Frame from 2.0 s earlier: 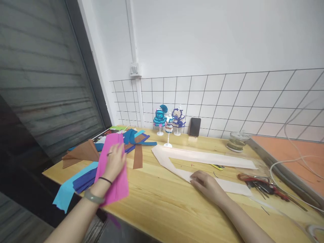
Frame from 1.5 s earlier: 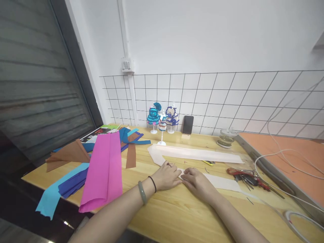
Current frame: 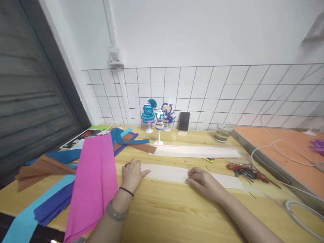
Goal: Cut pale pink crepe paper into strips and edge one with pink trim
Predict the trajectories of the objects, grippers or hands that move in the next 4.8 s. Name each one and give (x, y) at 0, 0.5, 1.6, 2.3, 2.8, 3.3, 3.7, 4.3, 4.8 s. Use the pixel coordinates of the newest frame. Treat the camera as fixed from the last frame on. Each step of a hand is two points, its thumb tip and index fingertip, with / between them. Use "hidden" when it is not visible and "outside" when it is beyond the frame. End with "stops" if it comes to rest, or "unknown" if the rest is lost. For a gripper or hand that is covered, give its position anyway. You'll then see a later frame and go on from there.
roll of white double-sided tape: (306, 219) (306, 219) (322, 227) (321, 232) stops
left hand: (149, 170)/(139, 167) (150, 170)/(150, 173) (156, 173)/(156, 174) (160, 176)/(159, 177) stops
right hand: (190, 180)/(190, 185) (189, 178)/(193, 183) (294, 216)/(284, 211) (210, 184)/(205, 184) (219, 204)/(221, 214) outside (187, 186)/(187, 186) (236, 195)/(231, 195) (234, 195)/(221, 185)

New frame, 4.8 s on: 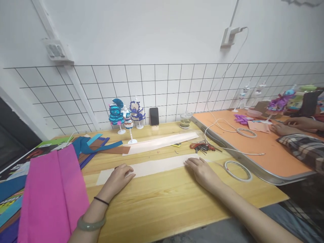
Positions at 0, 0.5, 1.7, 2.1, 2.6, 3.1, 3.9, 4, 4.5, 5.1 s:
roll of white double-sided tape: (237, 171) (242, 172) (177, 194) (175, 194) (174, 193) (176, 192) (178, 194) (174, 193) (147, 189) (138, 174)
left hand: (134, 173)/(133, 173) (135, 173)/(134, 173) (151, 194)/(151, 175) (150, 185)/(153, 186) (150, 183)/(148, 185) (156, 178)/(160, 173) (148, 188)/(146, 188) (141, 189)/(140, 189) (99, 188)/(95, 194) (96, 181)/(84, 188)
right hand: (193, 167)/(185, 163) (221, 162)/(219, 163) (154, 186)/(151, 185) (156, 184)/(151, 180) (167, 189)/(168, 185) (166, 197)/(165, 196) (171, 197)/(169, 187) (168, 195)/(166, 188) (148, 189)/(143, 189) (133, 172)/(136, 179)

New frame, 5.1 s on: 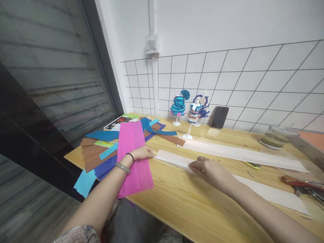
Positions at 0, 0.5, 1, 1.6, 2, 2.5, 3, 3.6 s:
roll of white double-sided tape: (207, 173) (210, 179) (211, 179) (213, 180) (213, 180) (213, 180) (211, 177) (213, 180)
right hand: (195, 166)/(194, 174) (199, 168)/(200, 178) (201, 170)/(201, 180) (201, 169)/(202, 180) (202, 170)/(197, 176) (204, 170)/(196, 175) (205, 172)/(196, 175) (207, 173)/(195, 175)

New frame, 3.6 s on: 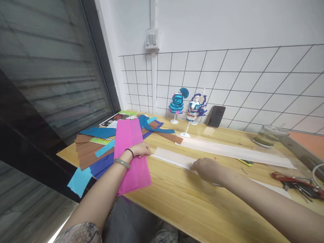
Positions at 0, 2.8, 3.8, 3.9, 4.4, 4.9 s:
roll of white double-sided tape: (210, 177) (207, 175) (260, 194) (264, 199) (275, 202) (276, 202)
left hand: (153, 154)/(148, 154) (191, 176)/(195, 167) (191, 176)/(193, 166) (191, 176)/(193, 166) (190, 176)/(195, 167) (189, 176)/(194, 168)
right hand: (205, 170)/(193, 172) (207, 176)/(198, 171) (250, 181)/(237, 174) (253, 184)/(240, 177) (258, 187)/(248, 183) (261, 189)/(245, 180)

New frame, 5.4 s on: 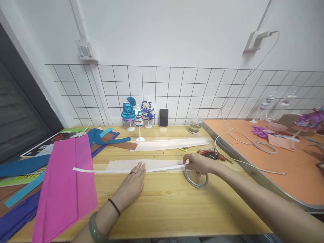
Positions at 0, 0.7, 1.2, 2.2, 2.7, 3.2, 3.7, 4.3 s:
roll of white double-sided tape: (196, 175) (200, 175) (202, 175) (208, 179) (206, 178) (204, 177) stops
right hand: (188, 168)/(184, 166) (191, 170)/(184, 167) (192, 169)/(188, 169) (192, 171)/(196, 174) (191, 169)/(196, 171) stops

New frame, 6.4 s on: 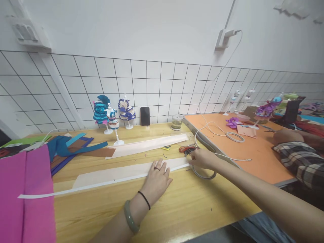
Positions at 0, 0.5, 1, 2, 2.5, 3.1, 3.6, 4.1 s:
roll of white double-sided tape: (204, 168) (203, 169) (202, 169) (202, 169) (199, 167) (195, 164) (200, 174) (202, 176)
right hand: (191, 162)/(195, 163) (190, 161)/(193, 161) (190, 161)/(191, 160) (187, 162)/(187, 158) unknown

